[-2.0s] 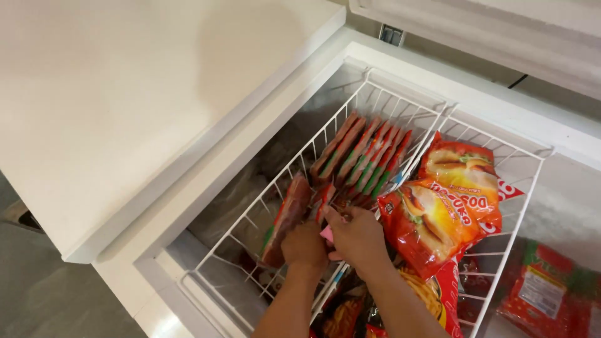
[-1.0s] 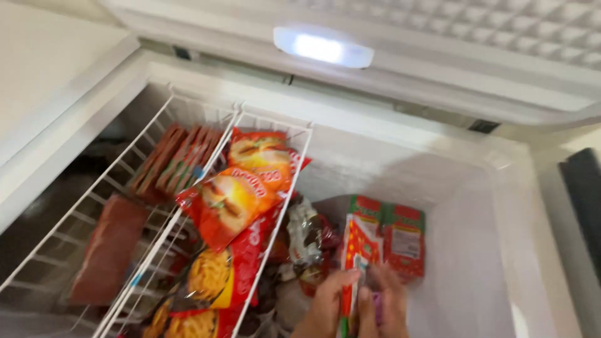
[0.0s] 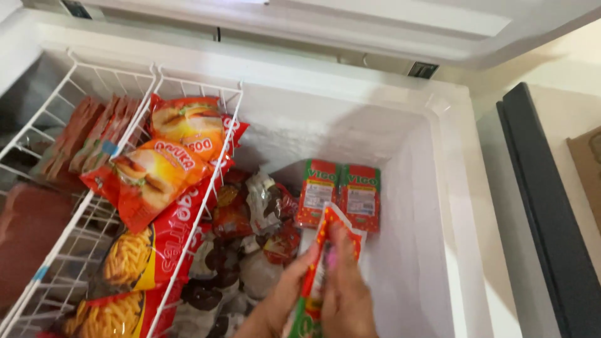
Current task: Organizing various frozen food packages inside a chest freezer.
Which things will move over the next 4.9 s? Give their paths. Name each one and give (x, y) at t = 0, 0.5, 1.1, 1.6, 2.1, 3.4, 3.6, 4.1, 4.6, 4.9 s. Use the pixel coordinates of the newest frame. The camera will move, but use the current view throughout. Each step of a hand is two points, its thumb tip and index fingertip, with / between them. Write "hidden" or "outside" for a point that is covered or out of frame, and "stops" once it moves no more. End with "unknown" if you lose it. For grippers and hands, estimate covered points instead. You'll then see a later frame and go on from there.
red and green Vigo packet: (321, 272) (296, 248) (337, 252) (327, 248) (292, 267) (317, 192) (324, 191) stops
pink cloth: (332, 256) (339, 281) hidden hidden hidden hidden hidden hidden hidden hidden
left hand: (313, 256)/(343, 264) (278, 233)/(276, 214) (285, 225)/(268, 215) (323, 255)/(335, 238) (261, 229)/(293, 235) (303, 204)/(296, 201) (311, 203)/(299, 195) (324, 193)/(314, 192) (328, 183)/(316, 178) (328, 184)/(312, 176)
right hand: (338, 260)/(346, 224) (347, 272)/(342, 254) (351, 276)/(358, 271) (333, 271)/(337, 244) (309, 305)/(308, 266) (380, 224)/(361, 193) (381, 225)/(363, 197) (381, 225)/(362, 195) (382, 228)/(364, 198) (383, 229)/(365, 202)

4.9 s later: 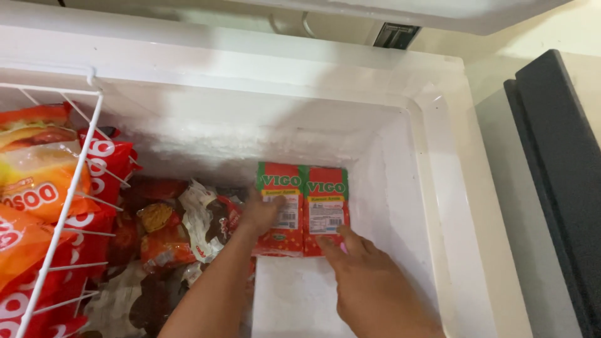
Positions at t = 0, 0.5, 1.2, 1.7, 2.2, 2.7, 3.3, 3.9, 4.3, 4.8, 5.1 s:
red and green Vigo packet: outside outside outside outside outside outside (282, 331) outside outside outside (195, 336)
pink cloth: hidden (347, 237) (331, 259) outside outside hidden hidden (286, 312) (259, 328) outside outside
left hand: (281, 198)/(261, 186) (274, 193)/(253, 181) (286, 254)/(285, 268) outside outside outside outside/(261, 329) outside outside (69, 321)/(158, 287) (126, 335)/(202, 326)
right hand: (349, 284)/(323, 240) (345, 266)/(329, 229) (293, 264)/(308, 255) outside outside outside (303, 325)/(308, 311) outside/(288, 295) (289, 331)/(306, 286) outside outside/(274, 315)

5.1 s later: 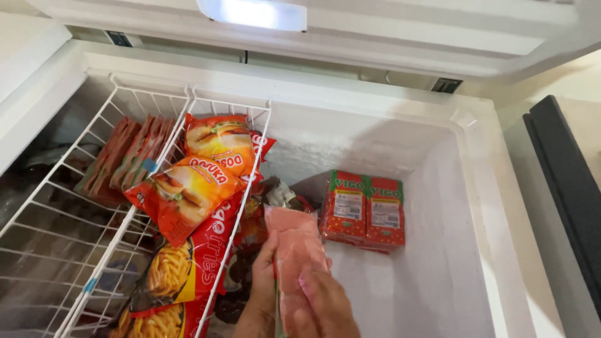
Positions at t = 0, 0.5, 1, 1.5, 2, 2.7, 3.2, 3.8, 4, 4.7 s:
red and green Vigo packet: (297, 268) (330, 282) (334, 275) (298, 281) (357, 273) (375, 219) (385, 211) stops
pink cloth: (305, 284) hidden hidden hidden hidden (439, 188) (440, 190) (439, 190) (438, 190) (256, 231)
left hand: (276, 239)/(315, 245) (327, 260)/(349, 264) (331, 264)/(357, 263) (278, 254)/(302, 257) (325, 261)/(323, 260) (362, 218)/(361, 228) (379, 218)/(367, 210) (379, 222)/(367, 209) (377, 217)/(370, 211) (233, 214)/(232, 210)
right hand: (329, 285)/(347, 266) (340, 284)/(351, 241) (350, 272)/(363, 254) (304, 304)/(321, 276) (390, 226)/(406, 242) (435, 186)/(432, 170) (433, 188)/(431, 179) (435, 192)/(429, 189) (438, 187)/(429, 179) (237, 225)/(241, 227)

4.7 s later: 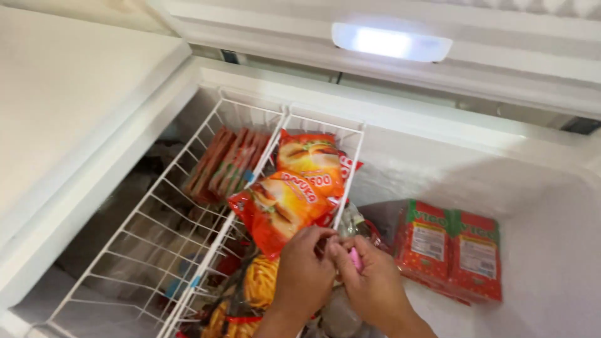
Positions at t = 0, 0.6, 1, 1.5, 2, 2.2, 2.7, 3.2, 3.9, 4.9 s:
red and green Vigo packet: (214, 164) (214, 164) (217, 162) (211, 178) (275, 239) (378, 273) (466, 329) (433, 313) (428, 328) (393, 326)
pink cloth: (355, 259) (199, 218) (213, 194) (214, 218) (373, 278) (433, 281) outside outside (467, 335) outside
left hand: (336, 239)/(332, 233) (184, 226)/(184, 222) (201, 226)/(193, 214) (186, 196)/(192, 203) (263, 231)/(277, 217) (358, 263)/(370, 249) (459, 318)/(456, 311) (429, 321)/(398, 292) (392, 315)/(411, 320) (356, 282)/(386, 291)
right hand: (336, 250)/(338, 252) (182, 218)/(203, 214) (191, 193)/(219, 205) (212, 191)/(213, 205) (339, 270)/(357, 249) (398, 273)/(423, 248) outside/(464, 316) outside/(454, 314) (463, 327)/(486, 299) outside/(428, 325)

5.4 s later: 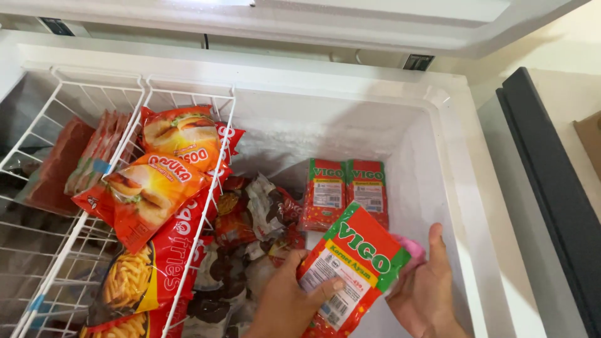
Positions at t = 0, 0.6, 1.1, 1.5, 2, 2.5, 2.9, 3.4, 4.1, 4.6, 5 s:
red and green Vigo packet: (349, 274) (357, 273) (304, 305) (341, 288) (336, 283) (333, 284) (344, 290) (336, 264) (316, 212) (326, 196) (329, 191)
pink cloth: (410, 253) (416, 250) hidden hidden hidden hidden hidden hidden (418, 182) (389, 208) (385, 210)
left hand: (341, 286)/(322, 258) (350, 293)/(345, 266) (297, 283)/(315, 278) (329, 272)/(334, 251) (329, 265)/(331, 247) (318, 260)/(327, 254) (322, 255)/(331, 266) (319, 261)/(321, 261) (307, 215)/(312, 219) (318, 201)/(307, 194) (325, 194)/(310, 178)
right hand: (420, 229)/(383, 238) (364, 263)/(358, 252) (326, 295)/(318, 291) (347, 285)/(340, 276) (351, 265)/(343, 262) (348, 267)/(346, 270) (400, 243)/(375, 250) (369, 244)/(346, 252) (446, 179)/(423, 169) (398, 213)/(390, 198) (398, 216)/(386, 202)

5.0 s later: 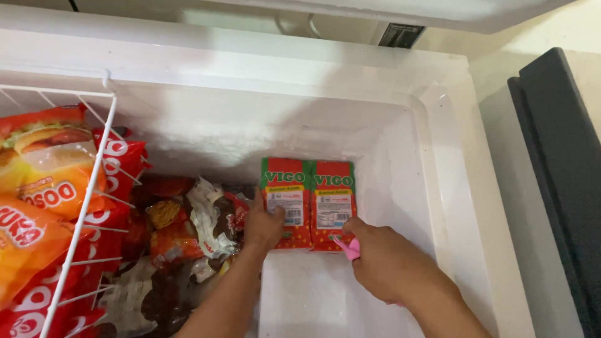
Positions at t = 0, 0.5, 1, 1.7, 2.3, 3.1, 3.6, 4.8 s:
red and green Vigo packet: outside outside outside outside outside outside (132, 324) (229, 322)
pink cloth: (350, 248) (346, 247) (343, 237) outside outside outside hidden outside
left hand: (280, 207)/(261, 185) (286, 204)/(252, 186) (277, 222)/(279, 230) outside outside outside outside/(92, 309) (215, 310)/(262, 281)
right hand: (366, 261)/(351, 234) (327, 257)/(348, 244) (330, 244)/(324, 223) outside outside outside unknown

